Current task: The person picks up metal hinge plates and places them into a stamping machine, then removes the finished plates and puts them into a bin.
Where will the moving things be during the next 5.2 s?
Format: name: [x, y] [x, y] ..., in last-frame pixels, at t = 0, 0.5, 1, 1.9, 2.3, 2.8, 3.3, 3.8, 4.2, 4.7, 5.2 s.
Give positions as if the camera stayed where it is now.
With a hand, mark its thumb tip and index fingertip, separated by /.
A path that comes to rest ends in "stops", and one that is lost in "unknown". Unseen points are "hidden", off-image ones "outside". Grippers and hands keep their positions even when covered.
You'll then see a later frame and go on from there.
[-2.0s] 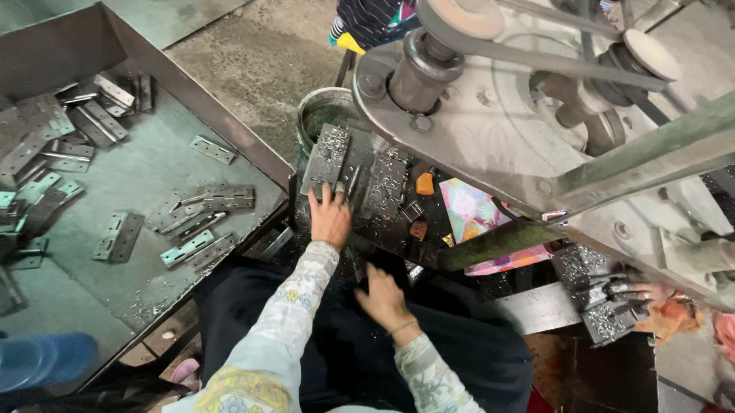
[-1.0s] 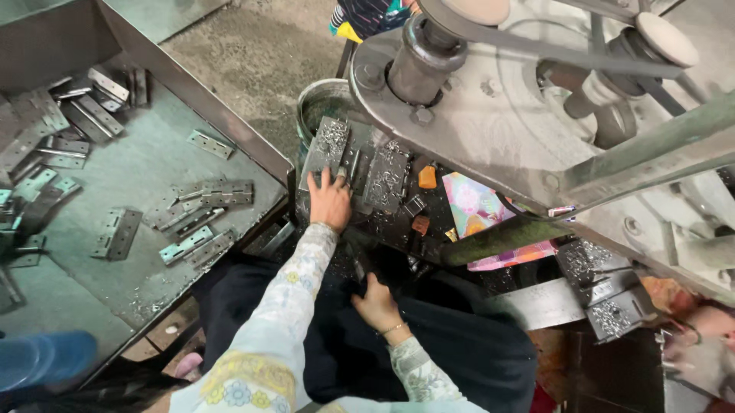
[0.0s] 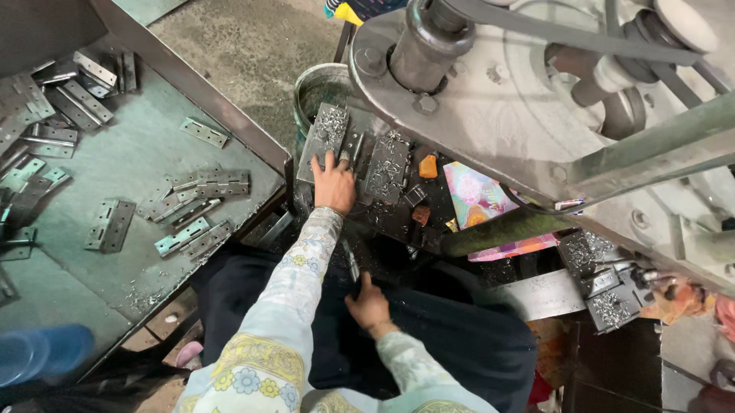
metal lever with dark grip: [353, 266] [353, 262] [349, 267] [350, 269] [363, 252] stops
steel hinge plate: [357, 151] [356, 148] [357, 137] [354, 133] [369, 130] stops
steel hinge plate: [207, 242] [207, 242] [207, 242] [207, 242] [207, 242] [207, 242] [207, 242] [207, 242] [193, 248] [187, 241] [205, 270]
shiny folded hinge plate: [183, 237] [183, 237] [183, 237] [183, 237] [183, 237] [184, 228] [183, 227] [171, 227] [174, 225] [178, 237] [178, 237]
left hand: [348, 178]/[346, 175] [345, 177]/[344, 175] [346, 169]/[344, 166] [350, 169]/[346, 164] [277, 212]/[271, 202] [211, 238]/[215, 227] [211, 236]/[211, 222] [205, 242]/[202, 227] [193, 231]/[185, 217] [195, 234]/[187, 215] [203, 251]/[190, 233]
right hand: [347, 296]/[366, 272] [349, 291]/[364, 271] [344, 293]/[359, 274] [346, 295]/[361, 274] [362, 280]/[373, 266] [359, 278]/[372, 264] stops

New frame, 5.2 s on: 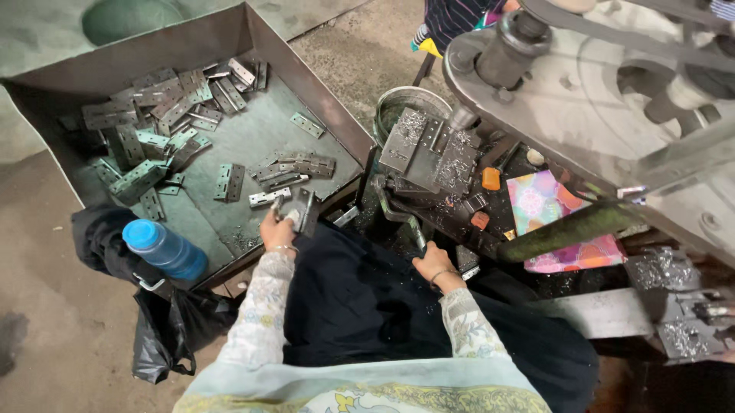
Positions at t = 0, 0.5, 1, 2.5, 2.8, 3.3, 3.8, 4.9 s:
metal lever with dark grip: [418, 235] [418, 232] [415, 234] [428, 246] [430, 245] [415, 267] stops
steel hinge plate: [301, 213] [314, 256] [330, 270] [438, 166] [439, 151] [435, 134] stops
left hand: [290, 219]/[283, 204] [283, 253]/[279, 233] [289, 255]/[283, 233] [416, 185]/[415, 173] [421, 192]/[417, 188] [419, 190]/[417, 183] [421, 185]/[419, 183] [423, 176]/[421, 168]
right hand: [415, 259]/[428, 249] [415, 256]/[426, 246] [414, 257]/[422, 248] [424, 270]/[435, 257] [424, 267]/[436, 257] [407, 286]/[421, 275] [410, 288]/[425, 275] [409, 286]/[426, 271]

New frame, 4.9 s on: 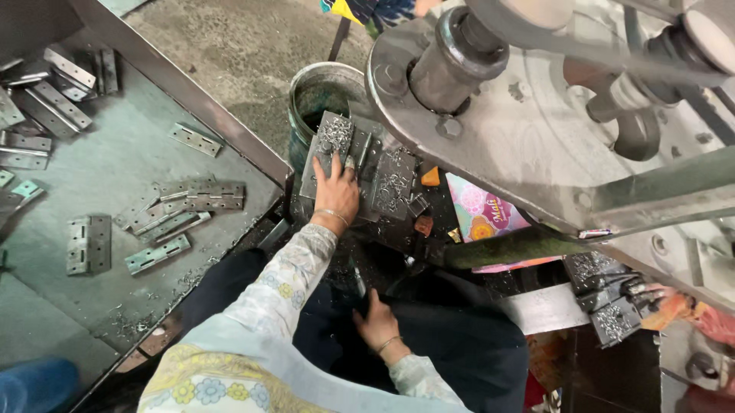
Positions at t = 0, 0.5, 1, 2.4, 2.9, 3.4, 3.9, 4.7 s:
steel hinge plate: [364, 155] [365, 144] [364, 176] [364, 190] [364, 174] [362, 171] [365, 171] [362, 160]
left hand: [357, 187]/[352, 174] [360, 182]/[353, 172] [354, 213]/[348, 206] [349, 200]/[350, 184] [359, 205]/[353, 197] [355, 204]/[351, 197] [356, 202]/[353, 194] [354, 191]/[351, 186]
right hand: [355, 310]/[371, 289] [347, 313]/[359, 294] [365, 304]/[378, 284] [373, 226]/[377, 205] [363, 313]/[379, 289] [360, 312]/[373, 288] [354, 309]/[368, 289] [361, 307]/[374, 284]

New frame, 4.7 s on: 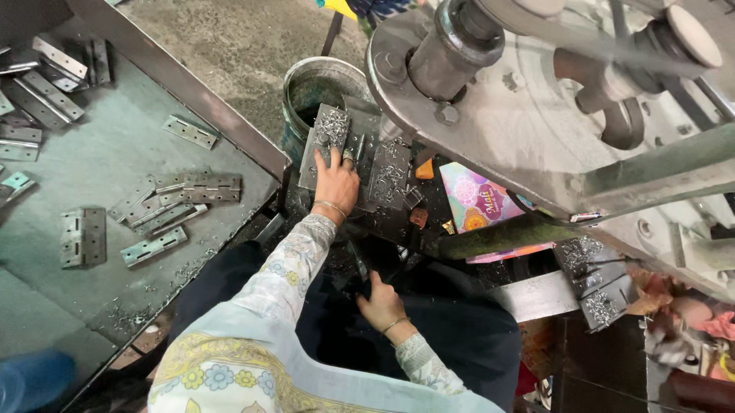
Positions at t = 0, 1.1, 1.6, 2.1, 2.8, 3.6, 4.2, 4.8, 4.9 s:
metal lever with dark grip: [362, 268] [353, 277] [350, 278] [360, 267] [364, 264] [362, 262] [363, 264] [361, 268] [356, 273]
steel hinge plate: [359, 151] [361, 139] [360, 131] [364, 126] stops
steel hinge plate: [214, 188] [214, 188] [214, 188] [214, 188] [227, 185] [276, 159] [353, 181] [359, 162] [359, 160]
left hand: [352, 183]/[349, 178] [352, 176]/[347, 166] [356, 173]/[350, 165] [342, 164]/[336, 147] [222, 182]/[212, 173] [265, 165]/[272, 148] [347, 205]/[351, 190] [349, 197]/[344, 188] [349, 195]/[345, 185]

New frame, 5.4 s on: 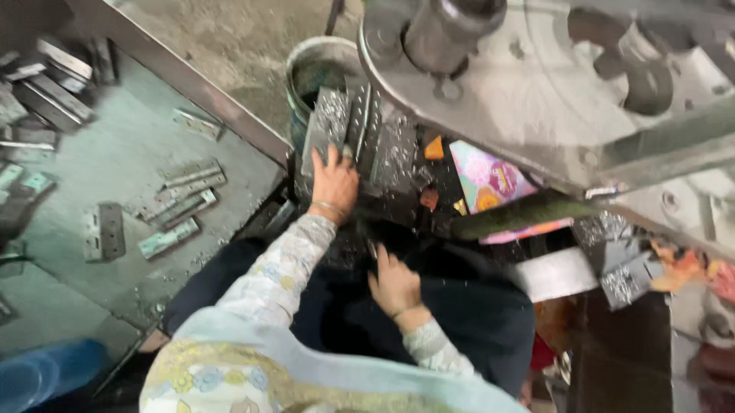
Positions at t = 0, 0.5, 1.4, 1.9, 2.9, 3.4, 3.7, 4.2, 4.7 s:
metal lever with dark grip: [372, 250] [374, 219] [374, 219] [374, 219] [374, 219] [374, 226] [377, 245] [364, 257] [363, 258]
steel hinge plate: [361, 145] [362, 153] [363, 144] [364, 144] [364, 135] [361, 139] [364, 137] [364, 134] [360, 125]
left hand: [352, 177]/[349, 171] [344, 165]/[341, 160] [343, 169]/[343, 163] [344, 169]/[343, 162] [347, 172]/[346, 163] [352, 174]/[348, 171] [356, 168]/[353, 167] [355, 164]/[351, 159] [352, 157]/[349, 153]
right hand: [370, 272]/[382, 244] [441, 290]/[439, 269] [427, 285]/[423, 267] [458, 284]/[453, 272] [429, 297]/[419, 282] [379, 250]/[392, 227] [377, 272]/[393, 259] [360, 281]/[377, 264] [359, 284]/[376, 263]

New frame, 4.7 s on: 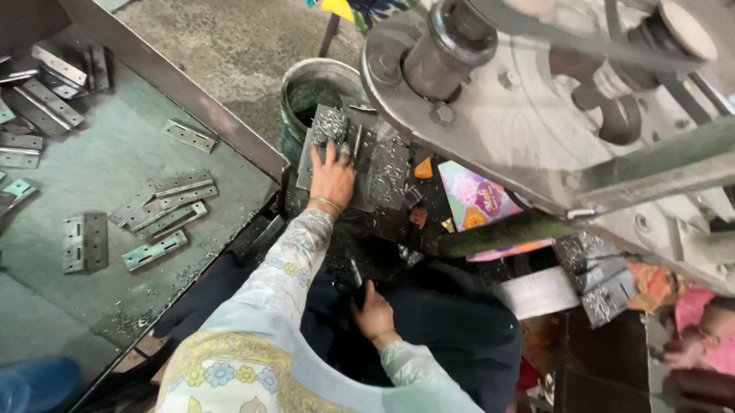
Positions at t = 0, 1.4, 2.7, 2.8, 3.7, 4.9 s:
metal lever with dark grip: [356, 274] [351, 281] [351, 258] [347, 260] hidden [329, 275]
steel hinge plate: [357, 145] [359, 139] hidden hidden [349, 204] [333, 169]
left hand: [348, 175]/[345, 171] [356, 176]/[349, 165] [335, 217]/[344, 202] [332, 219]/[341, 202] [310, 197]/[314, 176] [328, 197]/[321, 189]
right hand: [352, 301]/[369, 279] [348, 306]/[362, 288] [358, 294]/[374, 278] [354, 294]/[372, 280] [364, 225]/[366, 207] [340, 311]/[352, 292]

